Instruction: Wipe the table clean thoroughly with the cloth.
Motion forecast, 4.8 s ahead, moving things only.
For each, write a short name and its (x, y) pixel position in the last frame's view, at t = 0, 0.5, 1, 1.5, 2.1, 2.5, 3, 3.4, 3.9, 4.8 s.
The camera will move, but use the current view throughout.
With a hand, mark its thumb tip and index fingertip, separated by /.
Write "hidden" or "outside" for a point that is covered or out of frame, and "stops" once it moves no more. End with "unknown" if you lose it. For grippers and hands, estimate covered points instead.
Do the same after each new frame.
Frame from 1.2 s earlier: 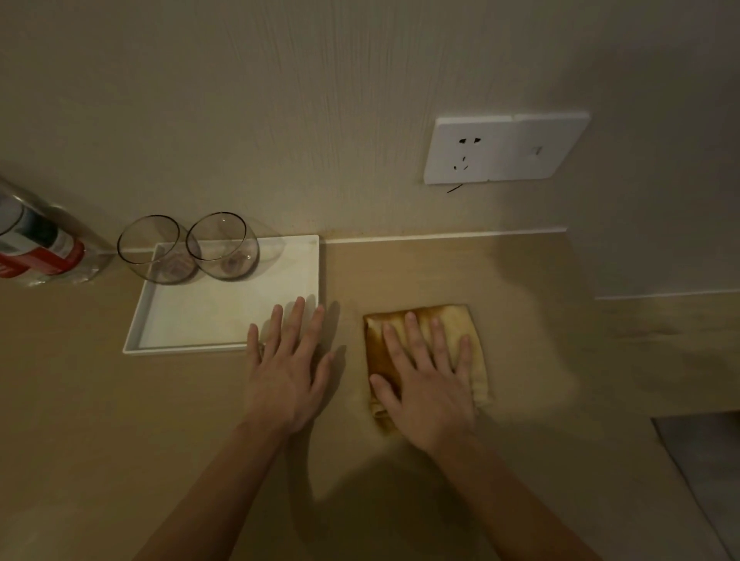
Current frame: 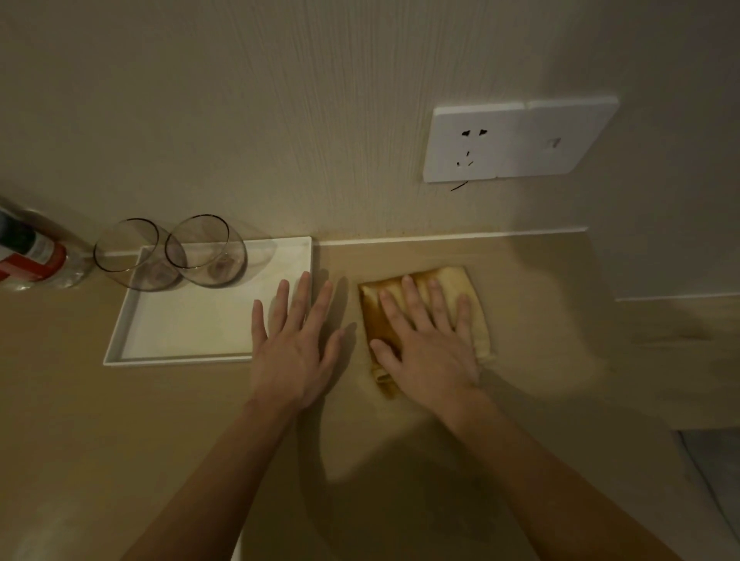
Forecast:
folded yellow-brown cloth: (423, 325) (459, 311) (491, 328) (484, 286) (489, 348) (507, 313) (556, 349) (566, 424) (587, 460) (633, 491)
left hand: (338, 327)/(326, 279) (338, 322)/(326, 278) (381, 306)/(371, 263) (385, 307)/(372, 265) (389, 303)/(381, 262) (414, 321)/(407, 277) (426, 353)/(414, 305) (439, 371)/(423, 321) (460, 395)/(441, 342) (478, 423)/(458, 367)
right hand: (374, 335)/(389, 285) (413, 318)/(425, 272) (445, 345)/(452, 293) (435, 290)/(448, 245) (441, 362)/(451, 315) (456, 324)/(468, 276) (507, 354)/(515, 302) (514, 447)/(513, 386) (527, 486)/(529, 419) (572, 505)/(574, 433)

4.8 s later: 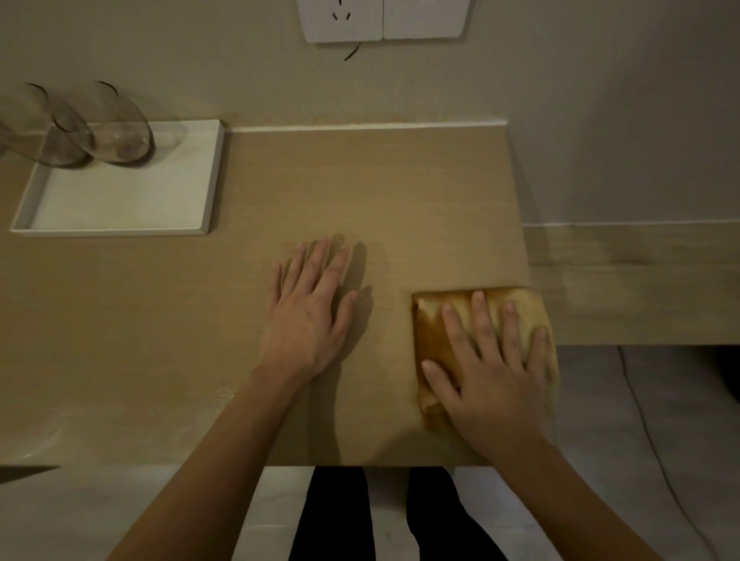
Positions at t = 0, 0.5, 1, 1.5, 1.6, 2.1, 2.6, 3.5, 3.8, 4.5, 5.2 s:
folded yellow-brown cloth: (484, 353) (483, 362) (483, 372) (474, 370) (479, 339) (466, 336) (456, 313) (449, 217) (449, 241) (464, 188) (468, 167)
left hand: (349, 289)/(341, 241) (353, 293)/(342, 244) (348, 284)/(339, 237) (350, 267)/(340, 220) (349, 267)/(338, 218) (359, 263)/(348, 216) (355, 258)/(347, 216) (342, 211)/(334, 174) (342, 195)/(334, 158) (339, 181)/(333, 141) (341, 172)/(335, 124)
right hand: (428, 362)/(449, 308) (430, 370)/(450, 314) (433, 384)/(449, 329) (427, 386)/(440, 330) (424, 351)/(440, 299) (417, 354)/(431, 301) (405, 332)/(418, 279) (401, 223)/(422, 177) (404, 255)/(417, 217) (423, 197)/(441, 155) (421, 168)/(439, 131)

